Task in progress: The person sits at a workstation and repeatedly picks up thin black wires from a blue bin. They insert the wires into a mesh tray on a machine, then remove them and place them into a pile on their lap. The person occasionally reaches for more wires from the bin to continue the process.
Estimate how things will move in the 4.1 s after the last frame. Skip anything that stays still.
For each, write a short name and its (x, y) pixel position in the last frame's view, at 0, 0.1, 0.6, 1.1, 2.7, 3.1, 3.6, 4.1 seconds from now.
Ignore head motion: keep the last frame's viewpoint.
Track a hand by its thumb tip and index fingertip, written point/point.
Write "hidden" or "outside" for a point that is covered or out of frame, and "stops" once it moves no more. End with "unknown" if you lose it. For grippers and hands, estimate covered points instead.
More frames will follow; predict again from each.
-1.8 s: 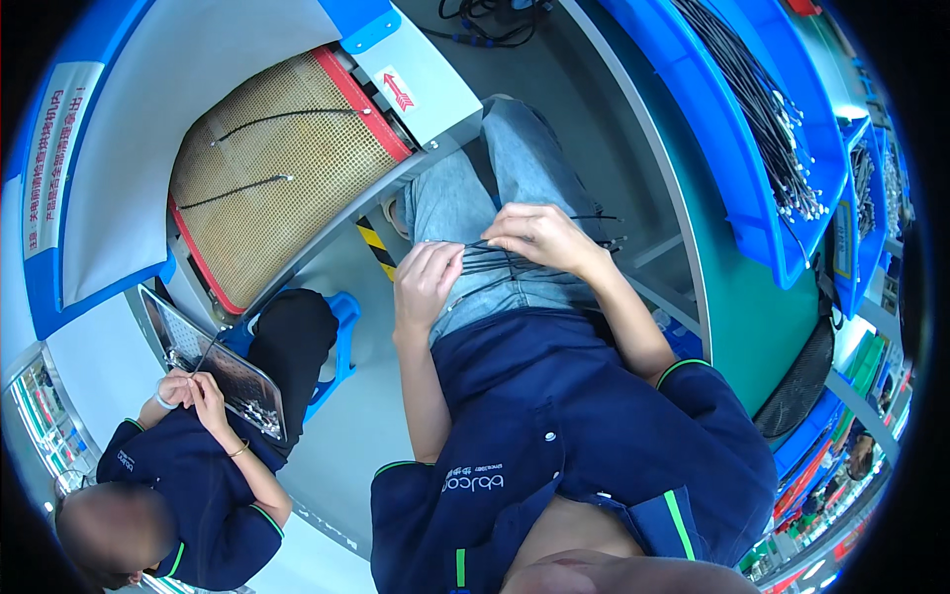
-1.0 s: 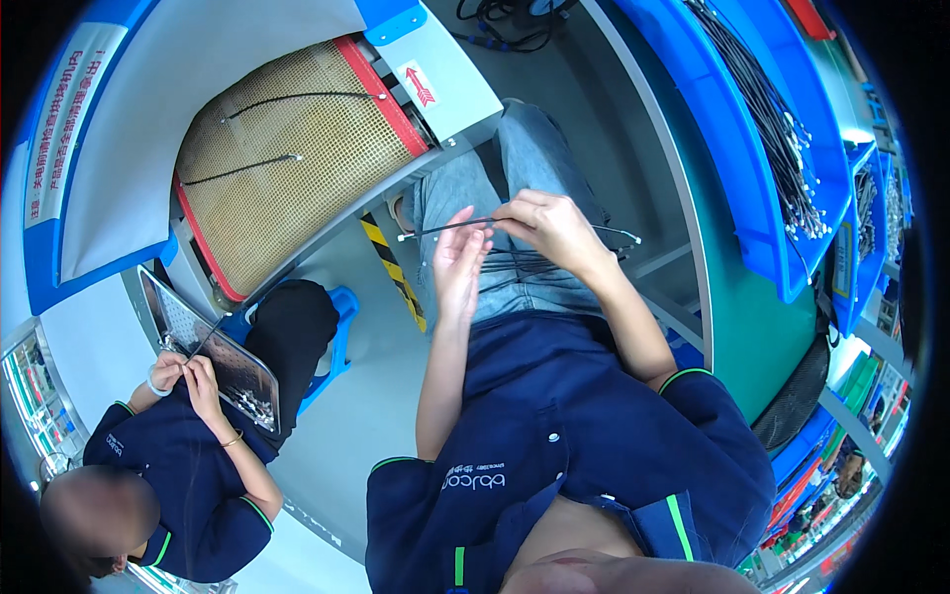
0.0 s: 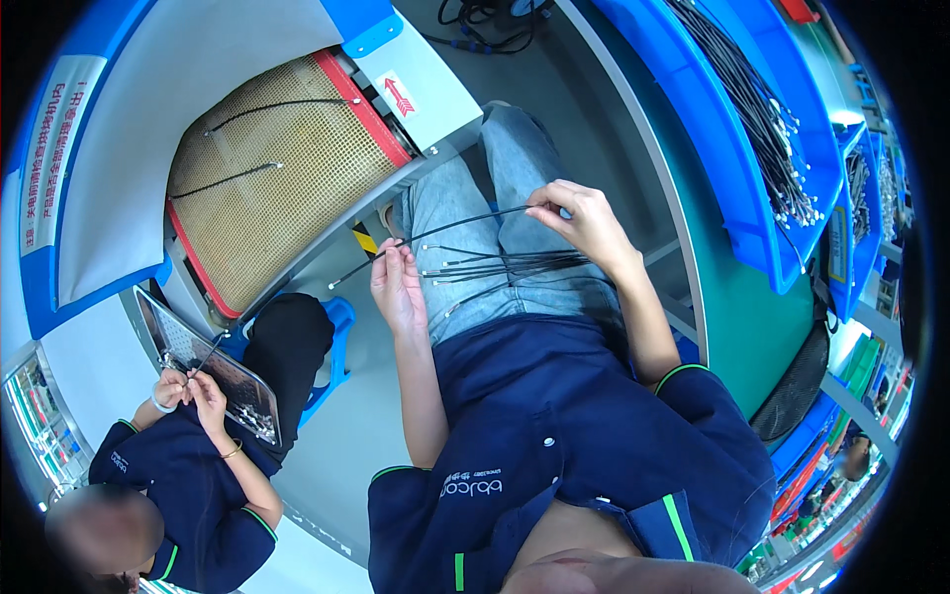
thin black wire with metal terminals: (442, 227) (443, 227) (435, 233) (431, 235) (265, 134) (256, 137) (298, 117) (298, 117)
right hand: (532, 214)/(532, 204) (534, 214)/(533, 206) (533, 223)/(537, 213) (543, 226)/(555, 209) (353, 132)/(361, 124) (354, 137)/(359, 127) (528, 254)/(531, 242) (532, 258)/(530, 251)

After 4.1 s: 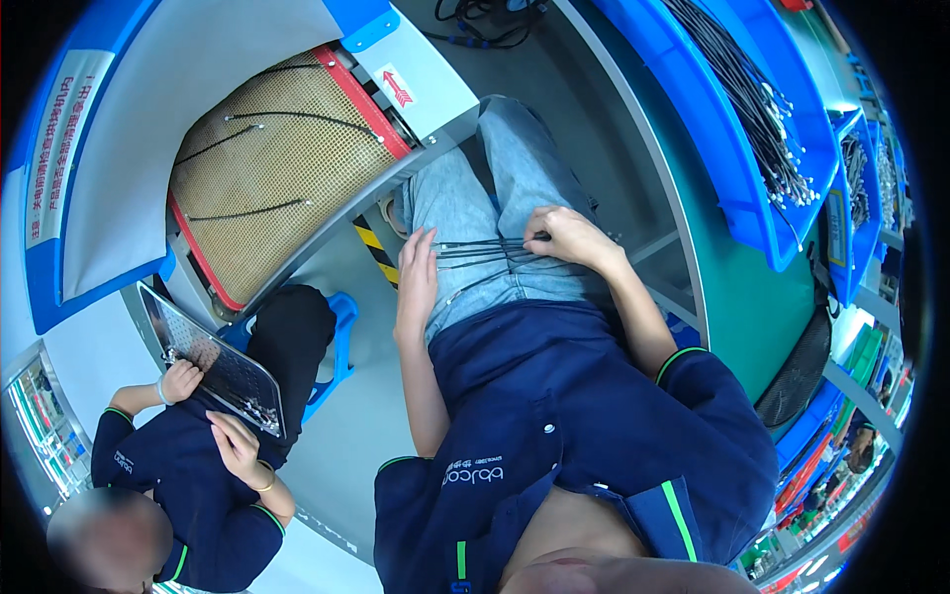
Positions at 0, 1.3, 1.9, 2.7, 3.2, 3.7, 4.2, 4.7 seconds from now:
thin black wire with metal terminals: (520, 241) (517, 222) (509, 231) (508, 225) (507, 224) (488, 208) (478, 208) (443, 210)
left hand: (433, 252)/(434, 231) (467, 248)/(467, 243) (471, 253)/(475, 259) (464, 247)/(460, 235) (460, 247)/(457, 240) (428, 239)/(423, 231) (464, 216)/(459, 197) (402, 228)/(402, 216)
right hand: (531, 246)/(530, 239) (492, 242)/(477, 235) (486, 249)/(479, 240) (480, 243)/(477, 232) (488, 239)/(486, 228) (521, 208)/(517, 197) (498, 215)/(497, 203) (515, 208)/(512, 194)

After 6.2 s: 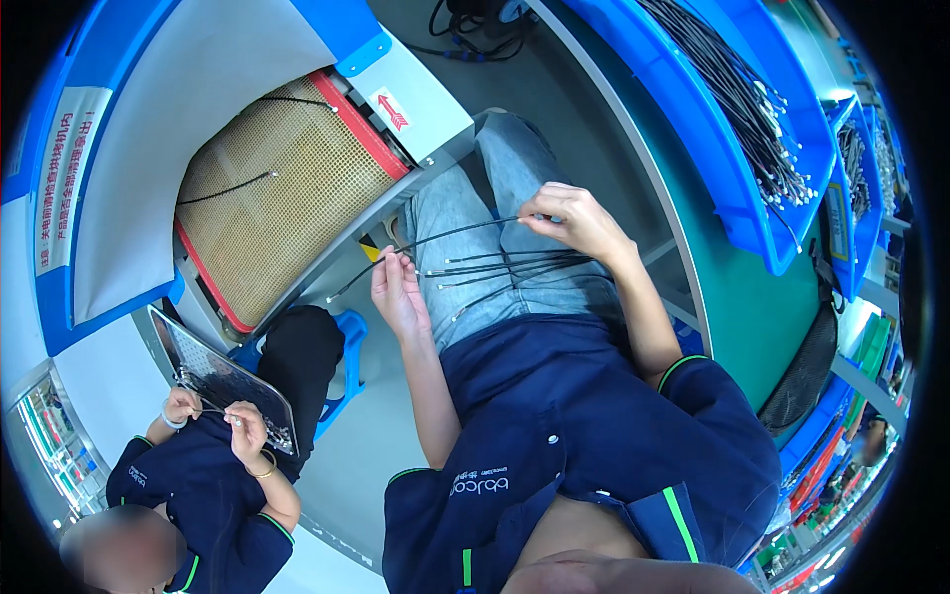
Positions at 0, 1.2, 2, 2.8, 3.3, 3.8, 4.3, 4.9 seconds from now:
thin black wire with metal terminals: (433, 238) (390, 239) (250, 153) (293, 129) stops
thin black wire with metal terminals: hidden hidden hidden hidden (525, 239) (538, 226) (527, 218) (521, 222)
left hand: (386, 258)/(388, 246) (421, 235)/(411, 216) (490, 272)/(489, 252) (482, 265)/(480, 249) (454, 271)/(453, 256) (461, 261)/(454, 253) (458, 259)/(455, 254) (449, 262)/(443, 256)
right hand: (527, 224)/(526, 215) (486, 213)/(490, 205) (357, 142)/(361, 138) (474, 219)/(475, 208) (528, 245)/(521, 237) (491, 253)/(488, 242) (502, 242)/(495, 235) (513, 235)/(504, 225)

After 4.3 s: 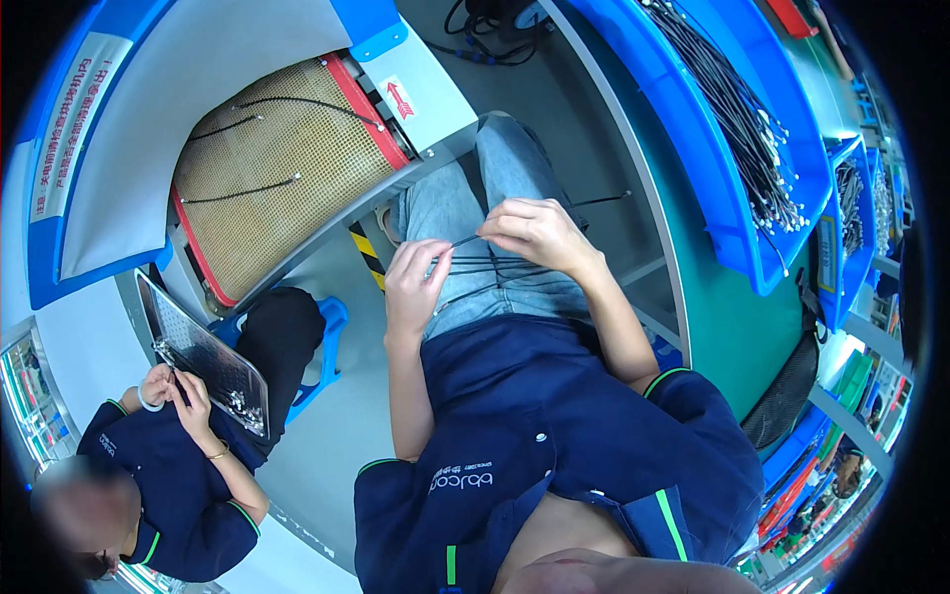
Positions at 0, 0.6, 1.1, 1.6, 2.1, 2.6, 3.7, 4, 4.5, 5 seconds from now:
thin black wire with metal terminals: (520, 218) (511, 222) (502, 221) (466, 226) (443, 224) (441, 225) (426, 228) (414, 228) (368, 200) (284, 134)
left hand: (448, 253)/(445, 247) (438, 254)/(433, 248) (435, 245)/(418, 227) (422, 241)/(421, 231) (388, 247)/(387, 236) (382, 250)/(382, 238) (386, 240)/(385, 228) (388, 235)/(387, 224) (444, 247)/(441, 234) (461, 262)/(462, 248)
right hand: (493, 240)/(486, 231) (504, 234)/(496, 223) (504, 228)/(499, 218) (505, 225)/(509, 217) (535, 211)/(535, 202) (534, 215)/(535, 208) (523, 207)/(525, 190) (497, 215)/(501, 203) (463, 192)/(468, 183) (370, 132)/(378, 131)

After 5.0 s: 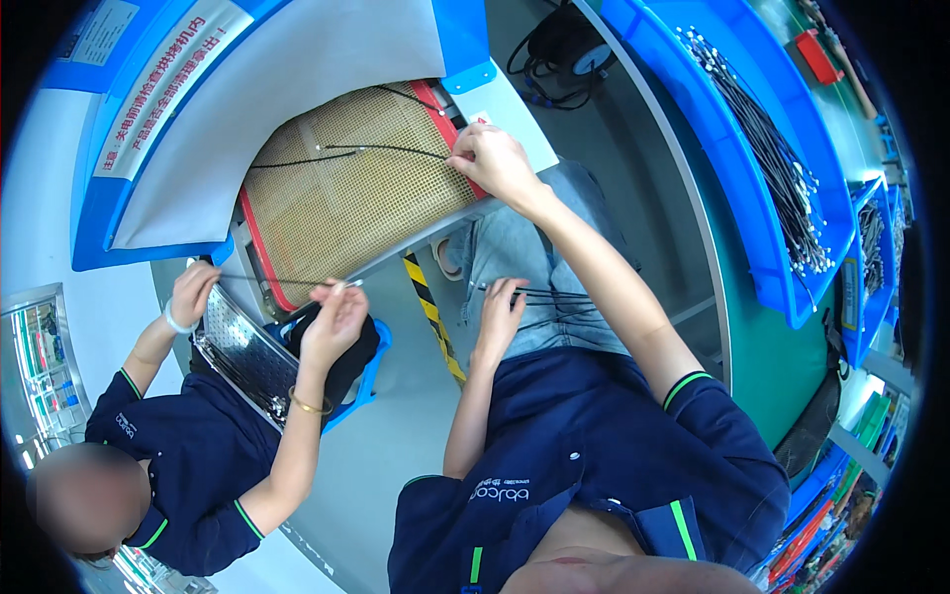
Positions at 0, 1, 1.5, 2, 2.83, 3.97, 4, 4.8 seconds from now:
thin black wire with metal terminals: (390, 148) (437, 123) stops
thin black wire with metal terminals: hidden (553, 291) (560, 292) (576, 279) (586, 271) (558, 249) (559, 249) (519, 249)
left hand: (523, 295)/(524, 281) (505, 294)/(507, 276) (486, 294)/(490, 275) (511, 289)/(511, 283) (523, 294)/(522, 284) (530, 266)/(523, 247) (531, 263)/(527, 246) (471, 263)/(474, 254)
right hand: (456, 161)/(462, 161) (532, 203)/(534, 198) (576, 297)/(577, 292) (569, 284)/(565, 273) (561, 283)/(558, 274) (563, 256)/(562, 245) (561, 258)/(559, 246) (598, 243)/(599, 235)

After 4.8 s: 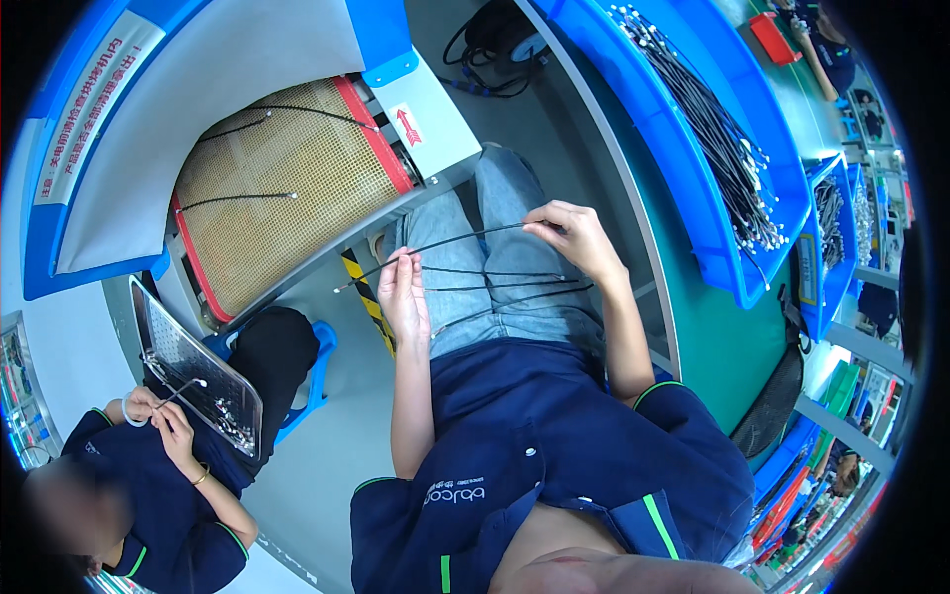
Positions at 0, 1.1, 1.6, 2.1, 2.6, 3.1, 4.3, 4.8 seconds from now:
thin black wire with metal terminals: (444, 242) (433, 248) (416, 244) (327, 164) (301, 146) (325, 131) stops
thin black wire with metal terminals: (490, 273) (490, 273) (490, 273) (490, 273) (490, 273) hidden (555, 251) (564, 241)
left hand: (398, 259)/(401, 249) (397, 261)/(398, 251) (403, 250)/(402, 238) (447, 278)/(448, 259) (448, 282)/(445, 266) (443, 279)/(437, 267) (450, 283)/(450, 274) (454, 280)/(455, 271)
right hand: (527, 230)/(528, 222) (535, 237)/(542, 219) (489, 242)/(493, 231) (407, 176)/(415, 170) (352, 162)/(360, 154) (418, 219)/(420, 211) (475, 280)/(469, 271) (482, 277)/(476, 269)

